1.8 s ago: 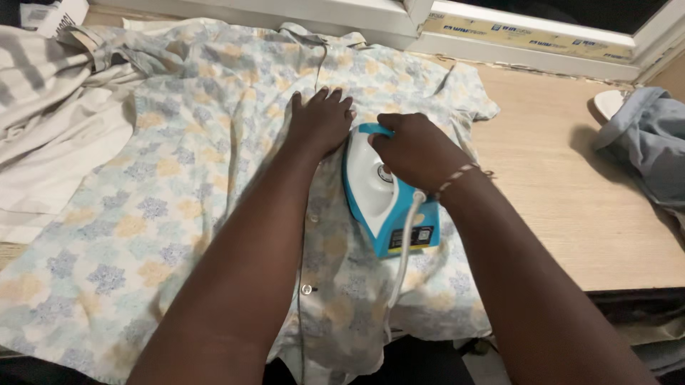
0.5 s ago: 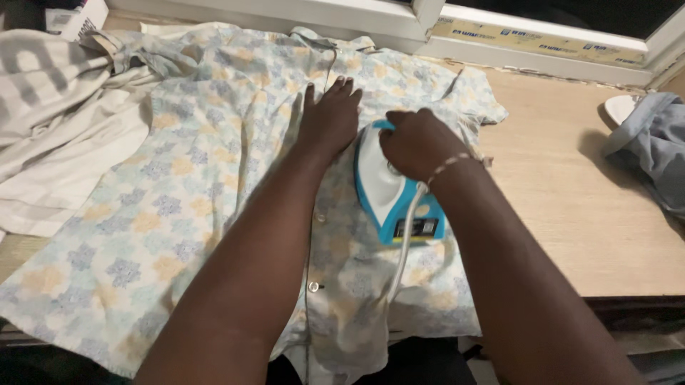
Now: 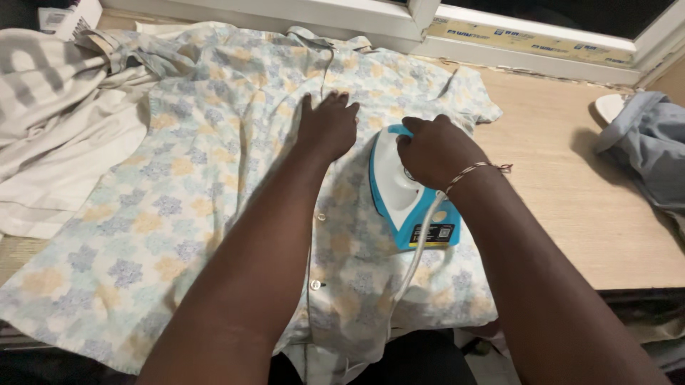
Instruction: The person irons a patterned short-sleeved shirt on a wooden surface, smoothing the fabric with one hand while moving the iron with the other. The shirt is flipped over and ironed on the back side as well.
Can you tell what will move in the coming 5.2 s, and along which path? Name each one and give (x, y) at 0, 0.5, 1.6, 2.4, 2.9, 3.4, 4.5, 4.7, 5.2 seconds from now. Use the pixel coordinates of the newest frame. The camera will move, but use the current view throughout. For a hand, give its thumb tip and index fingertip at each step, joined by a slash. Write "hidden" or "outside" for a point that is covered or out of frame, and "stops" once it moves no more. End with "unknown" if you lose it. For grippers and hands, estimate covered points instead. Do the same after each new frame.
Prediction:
blue and white iron: (412, 190) (426, 186) (476, 189) (479, 178) (482, 198) (486, 240) (478, 209) (476, 206) (474, 198)
left hand: (352, 119)/(355, 104) (364, 127)/(365, 110) (364, 126)/(364, 108) (365, 127)/(366, 109) (373, 142)/(371, 132) (370, 164)/(378, 131) (387, 155)/(385, 127) (379, 157)/(368, 133) (376, 148)/(356, 125)
right hand: (402, 142)/(410, 129) (419, 146)/(421, 129) (472, 144)/(471, 126) (467, 132)/(470, 116) (471, 155)/(470, 131) (476, 193)/(477, 167) (470, 159)/(485, 145) (469, 155)/(483, 140) (501, 112)/(489, 140)

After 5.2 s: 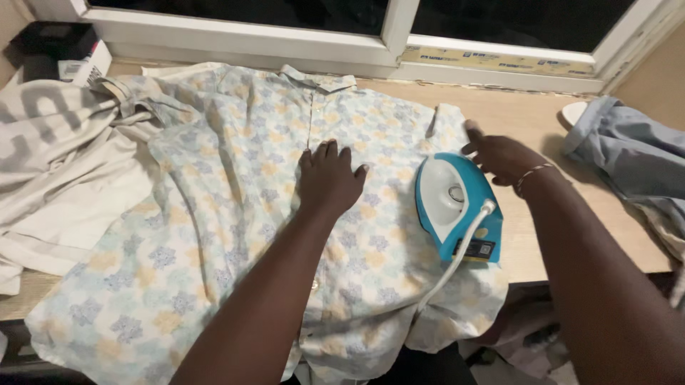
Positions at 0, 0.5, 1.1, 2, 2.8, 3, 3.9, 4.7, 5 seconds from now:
blue and white iron: (458, 209) (458, 209) (458, 209) (458, 209) (458, 209) (458, 209) (458, 209) (438, 173) (421, 144)
left hand: (362, 167)/(344, 148) (354, 121)/(339, 104) (348, 126)/(333, 108) (354, 122)/(330, 106) (362, 107)/(349, 89) (364, 107)/(350, 90) (428, 173)/(464, 152) (420, 150)/(434, 126) (405, 123)/(410, 98)
right hand: (470, 129)/(465, 155) (468, 160)/(475, 156) (433, 153)/(429, 133) (424, 138)/(454, 122) (417, 102)/(422, 84) (411, 120)/(417, 102) (420, 141)/(415, 107) (420, 139)/(419, 111) (429, 140)/(423, 110)

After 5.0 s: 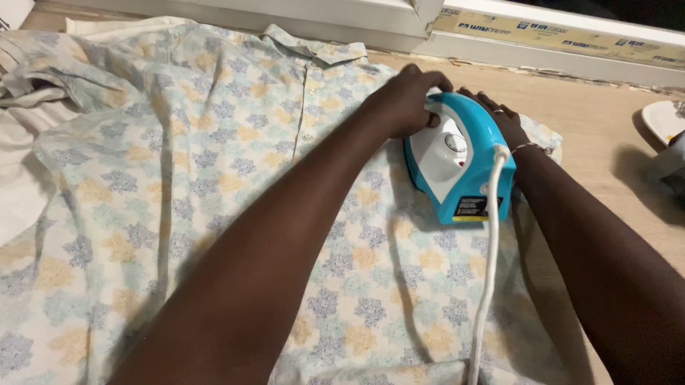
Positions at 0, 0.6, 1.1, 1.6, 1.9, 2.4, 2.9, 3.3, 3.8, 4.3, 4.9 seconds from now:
blue and white iron: (458, 158) (454, 173) (445, 158) (423, 164) (404, 167) (379, 158) (387, 159) (378, 150) (365, 137) (366, 127) (380, 126)
left hand: (436, 125)/(447, 89) (443, 138)/(468, 106) (438, 120)/(453, 88) (417, 129)/(443, 98) (398, 115)/(423, 98) (359, 106)/(393, 80) (333, 87)/(337, 80) (315, 82)/(335, 75) (314, 78)/(333, 66) (314, 76)/(327, 62) (325, 73)/(324, 57)
right hand: (463, 141)/(459, 100) (462, 135)/(460, 96) (460, 140)/(458, 99) (461, 121)/(454, 99) (461, 118)/(455, 94) (460, 119)/(455, 95) (439, 72)/(456, 66) (364, 114)/(372, 79) (357, 102)/(359, 69) (358, 82)/(359, 50) (382, 88)/(381, 73)

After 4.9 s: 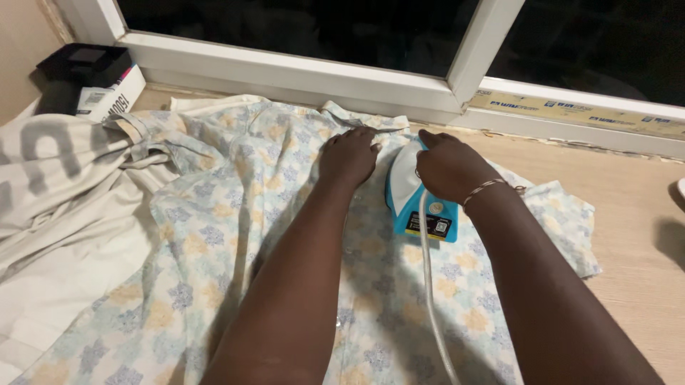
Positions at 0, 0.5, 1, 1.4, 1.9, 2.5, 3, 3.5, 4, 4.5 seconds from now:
blue and white iron: (421, 192) (439, 186) (462, 194) (472, 186) (472, 186) (472, 186) (494, 182) (543, 206) (565, 220) (569, 232)
left hand: (373, 147)/(371, 133) (377, 153)/(367, 133) (374, 150)/(366, 129) (375, 150)/(367, 131) (378, 151)/(370, 132) (424, 172)/(418, 152) stops
right hand: (426, 162)/(423, 149) (455, 162)/(454, 151) (477, 176)/(482, 171) (544, 138)/(518, 140) (523, 208)/(548, 194) (533, 158)/(549, 148) (496, 171)/(491, 132) (557, 202)/(540, 155) (581, 220)/(564, 166) (585, 235)/(565, 184)

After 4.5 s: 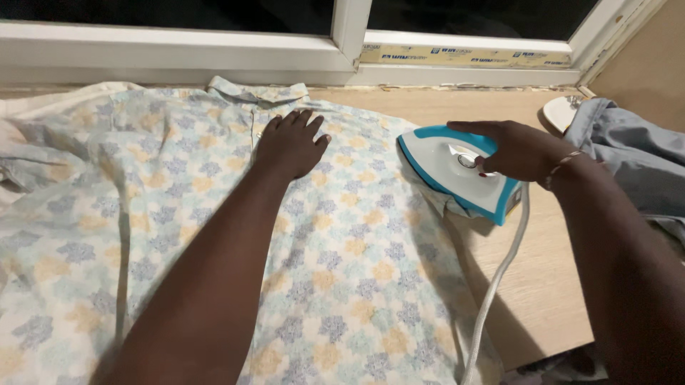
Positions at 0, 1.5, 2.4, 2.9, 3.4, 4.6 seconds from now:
blue and white iron: (460, 172) (496, 218) (645, 183) (630, 204) stops
floral short-sleeved shirt: (236, 251) (236, 251) (236, 251) (236, 251) (249, 279) (234, 278)
left hand: (326, 138)/(319, 117) (370, 209)/(360, 176) (367, 223)/(354, 186) (370, 236)/(357, 196) (385, 265)/(370, 218) (266, 242)/(259, 235)
right hand: (471, 172)/(450, 128) (507, 207)/(472, 159) (581, 203)/(605, 178) (598, 213)/(634, 194) (482, 212)/(497, 181) (334, 315)/(299, 321)

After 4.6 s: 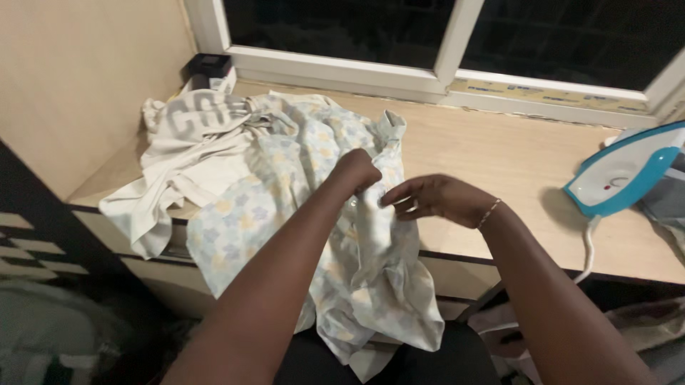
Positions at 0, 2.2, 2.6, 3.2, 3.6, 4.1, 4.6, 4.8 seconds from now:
floral short-sleeved shirt: (326, 225) hidden (359, 231) (386, 239) (390, 243) (381, 238) (383, 236) (382, 225)

